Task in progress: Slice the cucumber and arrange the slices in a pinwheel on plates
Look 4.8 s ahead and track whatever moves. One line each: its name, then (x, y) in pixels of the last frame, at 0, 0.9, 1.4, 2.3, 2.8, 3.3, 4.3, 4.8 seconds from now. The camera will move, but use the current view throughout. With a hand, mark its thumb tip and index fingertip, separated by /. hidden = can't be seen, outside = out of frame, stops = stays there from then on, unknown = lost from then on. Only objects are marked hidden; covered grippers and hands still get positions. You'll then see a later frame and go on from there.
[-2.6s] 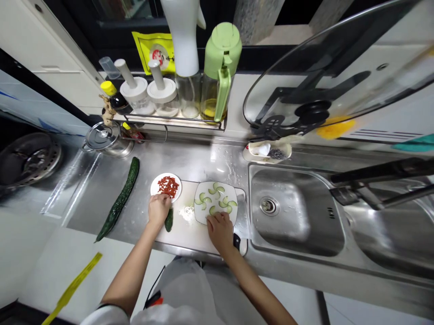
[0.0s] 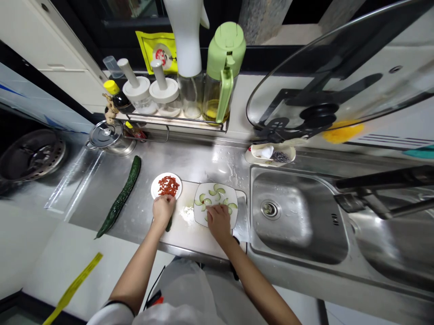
left hand: (172, 198)/(173, 201) (212, 193)/(214, 194) (215, 191)/(216, 194) (183, 194)/(185, 194) (169, 198)/(170, 200) (170, 198)/(170, 201) (229, 209)/(227, 211) (228, 209)/(227, 211)
right hand: (210, 211)/(206, 208) (221, 205)/(217, 201) (221, 200)/(219, 192) (222, 202)/(219, 198) (217, 210)/(214, 206) (221, 213)/(218, 209) (236, 216)/(232, 212) (234, 214)/(230, 210)

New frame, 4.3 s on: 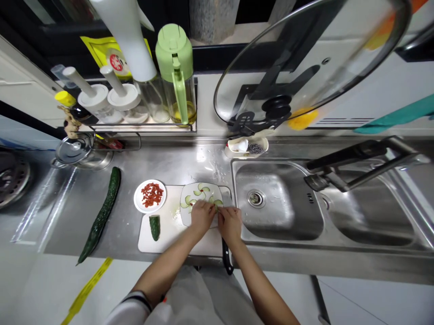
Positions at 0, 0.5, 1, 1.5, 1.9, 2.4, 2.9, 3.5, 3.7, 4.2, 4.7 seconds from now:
left hand: (214, 206)/(213, 209) (213, 206)/(213, 208) (212, 207)/(212, 208) (206, 207)/(207, 208) (183, 209)/(184, 206) (182, 210)/(184, 208) (181, 210)/(184, 207) (182, 209)/(188, 203) (182, 209)/(188, 204) (178, 207)/(184, 201) (151, 208)/(154, 209)
right hand: (221, 212)/(217, 209) (219, 210)/(216, 207) (219, 210)/(215, 207) (220, 210)/(217, 206) (206, 212)/(205, 212) (193, 204)/(195, 206) (193, 203)/(194, 206) (191, 203)/(191, 206) (191, 204)/(191, 206) (192, 205)/(192, 205) (195, 214)/(193, 214)

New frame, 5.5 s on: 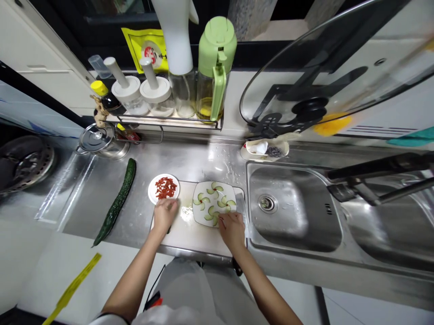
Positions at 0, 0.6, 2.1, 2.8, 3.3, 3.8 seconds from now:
left hand: (176, 202)/(177, 203) (213, 218)/(214, 217) (194, 212)/(191, 205) (195, 215)/(195, 207) (194, 217)/(192, 210) (193, 222)/(190, 212)
right hand: (221, 218)/(218, 217) (221, 222)/(219, 222) (239, 217)/(238, 211) (236, 214)/(233, 211) (236, 217)/(233, 218) (233, 226)/(238, 213)

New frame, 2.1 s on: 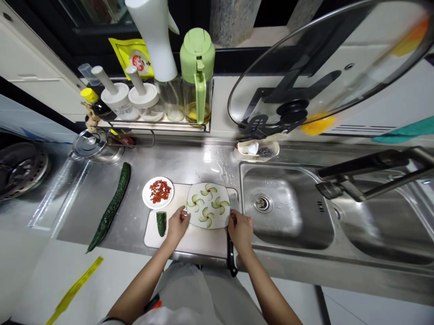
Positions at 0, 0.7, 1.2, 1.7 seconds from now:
left hand: (188, 214)/(186, 207) (190, 216)/(190, 209) (187, 219)/(186, 212) (185, 223)/(182, 213)
right hand: (232, 218)/(231, 211) (230, 215)/(227, 212) (228, 217)/(226, 219) (223, 226)/(229, 213)

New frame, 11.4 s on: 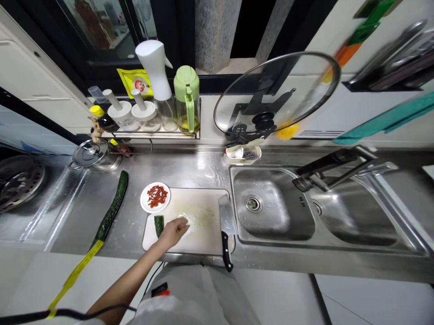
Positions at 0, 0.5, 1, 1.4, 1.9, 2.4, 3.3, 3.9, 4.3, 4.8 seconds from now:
empty white square plate: hidden hidden (306, 285) (218, 189) (203, 175) stops
short cucumber piece: (159, 225) (159, 225) (159, 225) (159, 225) (159, 225) (159, 225) (160, 224) (182, 222) (194, 222) (193, 222)
black-handled kitchen knife: (226, 230) (226, 230) (226, 230) (226, 230) (226, 230) (226, 230) (226, 230) (226, 225) (224, 223) (206, 223)
left hand: (188, 226)/(188, 225) (186, 226)/(186, 225) (180, 227)/(180, 225) (174, 228)/(174, 226) (177, 225)/(177, 224) (179, 224)/(179, 223) (165, 226)/(159, 221) (182, 225)/(179, 221) (194, 225)/(194, 218) (194, 225)/(193, 215)

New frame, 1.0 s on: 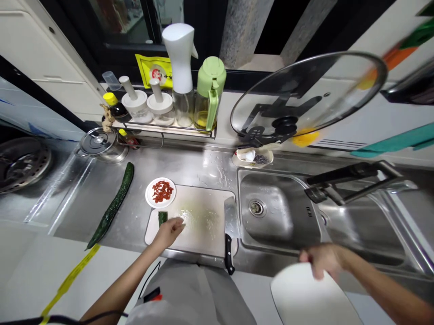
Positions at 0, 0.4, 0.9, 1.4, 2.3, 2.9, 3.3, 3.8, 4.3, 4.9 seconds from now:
empty white square plate: (313, 300) (226, 190) (210, 175) stops
short cucumber piece: (163, 218) (163, 218) (163, 218) (163, 218) (164, 219) (186, 220) (198, 222) (197, 221) stops
black-handled kitchen knife: (230, 234) (230, 234) (230, 234) (230, 234) (230, 234) (231, 228) (230, 226) (211, 224) (206, 217) (210, 230)
left hand: (184, 226)/(184, 223) (178, 225)/(178, 223) (181, 223)/(181, 222) (183, 222)/(183, 221) (169, 222)/(163, 217) (186, 224)/(183, 219) (198, 225)/(199, 217) (199, 225)/(198, 214) (198, 225)/(200, 218) (197, 225)/(200, 220)
right hand: (301, 240)/(301, 233) (244, 192)/(240, 185) (218, 185)/(221, 177) (218, 184)/(221, 185) (221, 184)/(230, 182) (227, 239)/(229, 232) (231, 243)/(231, 234) (220, 241)/(214, 229) (220, 233)/(210, 220) (228, 250)/(215, 235)

